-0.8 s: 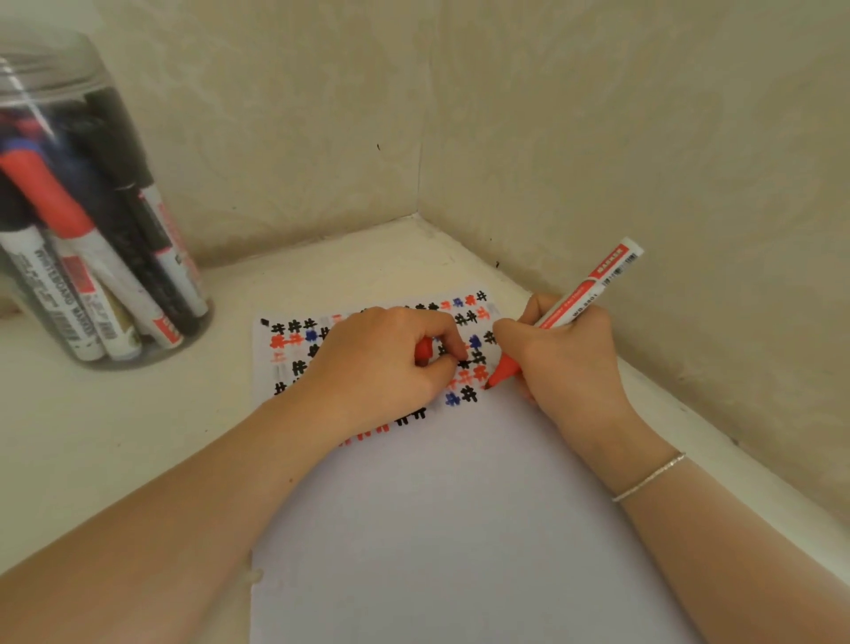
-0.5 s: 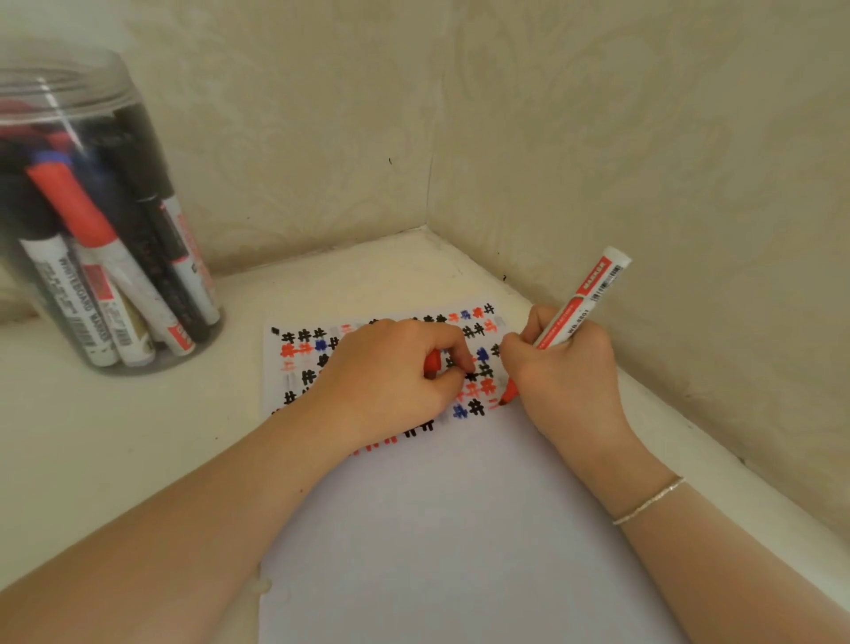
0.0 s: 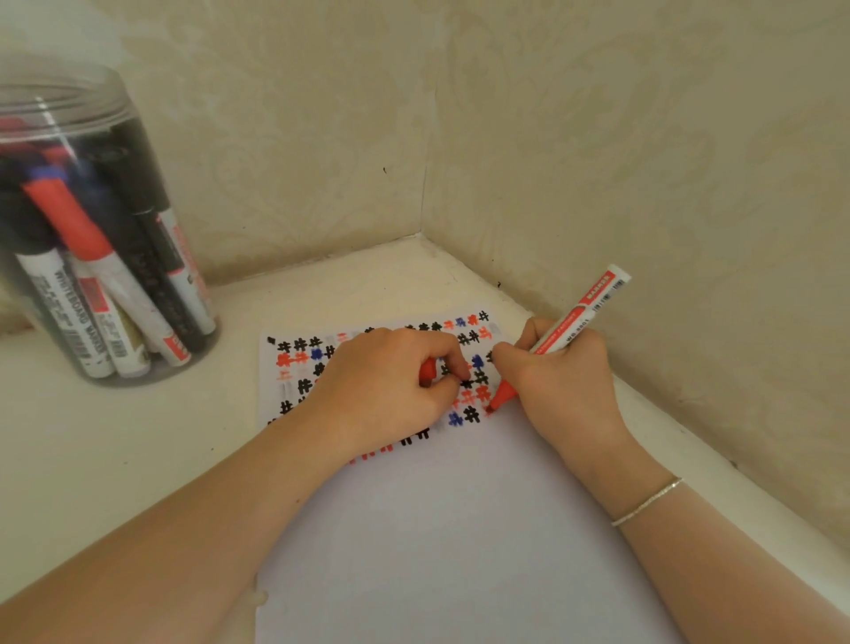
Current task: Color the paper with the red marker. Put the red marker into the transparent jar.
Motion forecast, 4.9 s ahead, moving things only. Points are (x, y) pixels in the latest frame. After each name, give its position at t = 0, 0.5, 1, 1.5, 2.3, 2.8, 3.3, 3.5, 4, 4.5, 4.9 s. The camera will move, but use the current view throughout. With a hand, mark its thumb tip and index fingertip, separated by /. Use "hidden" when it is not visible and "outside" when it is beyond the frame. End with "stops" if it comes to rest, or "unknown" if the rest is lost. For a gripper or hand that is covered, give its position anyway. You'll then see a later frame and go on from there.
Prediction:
red marker with white barrel: (560, 335) (569, 330) (558, 325) (488, 320) (448, 326) (433, 296) outside outside (99, 9) (46, 3) outside
red marker cap: (428, 372) (429, 371) (433, 335) (418, 336) (369, 311) (370, 273) outside outside outside outside outside
transparent jar of markers: (96, 232) (96, 232) (96, 232) (96, 232) (96, 232) (96, 232) (96, 232) (108, 250) (104, 253) (120, 259) (151, 258)
left hand: (455, 372)/(470, 377) (456, 371)/(470, 376) (443, 344)/(467, 288) (448, 344)/(466, 314) (440, 285)/(416, 320) (421, 258)/(394, 249) outside/(41, 77) (55, 150)/(60, 74) (62, 209)/(60, 105) (72, 183)/(54, 145) (98, 180)/(98, 160)
right hand: (502, 358)/(520, 369) (497, 336)/(526, 354) (540, 293)/(552, 322) (522, 280)/(488, 306) (467, 320)/(475, 340) (442, 306)/(425, 291) outside outside (60, 59)/(28, 23) (23, 34)/outside outside

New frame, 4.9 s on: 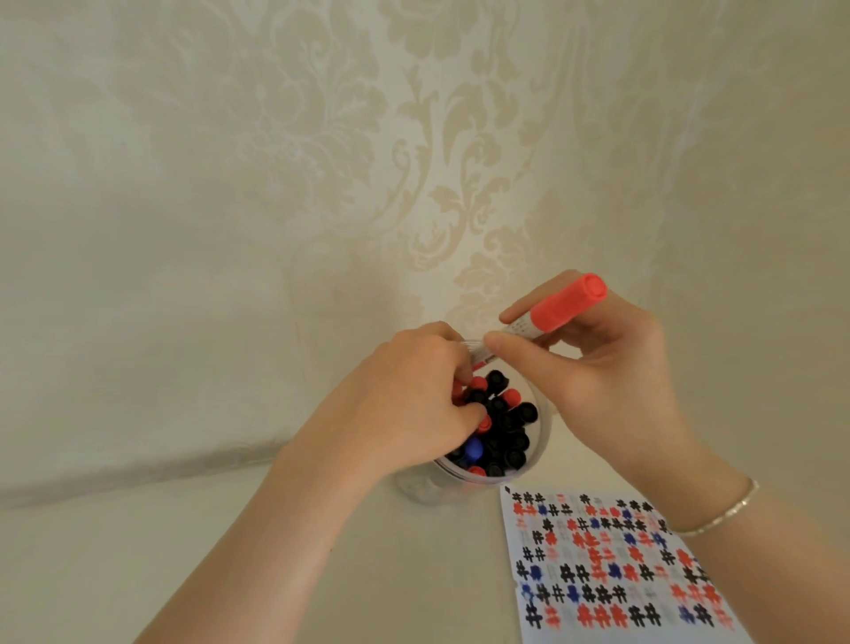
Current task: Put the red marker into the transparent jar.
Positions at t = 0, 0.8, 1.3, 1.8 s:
red marker with white barrel: (529, 325) (502, 362) (482, 357) hidden
red marker cap: (568, 303) (520, 355) (487, 347) hidden
transparent jar of markers: (471, 432) (468, 419) (461, 412) (454, 410)
left hand: (482, 401)/(475, 385) (488, 408)/(488, 355) (483, 394)/(469, 368) (489, 383)/(476, 354)
right hand: (490, 341)/(507, 326) (492, 327)/(466, 359) (494, 332)/(495, 333) (466, 349)/(449, 339)

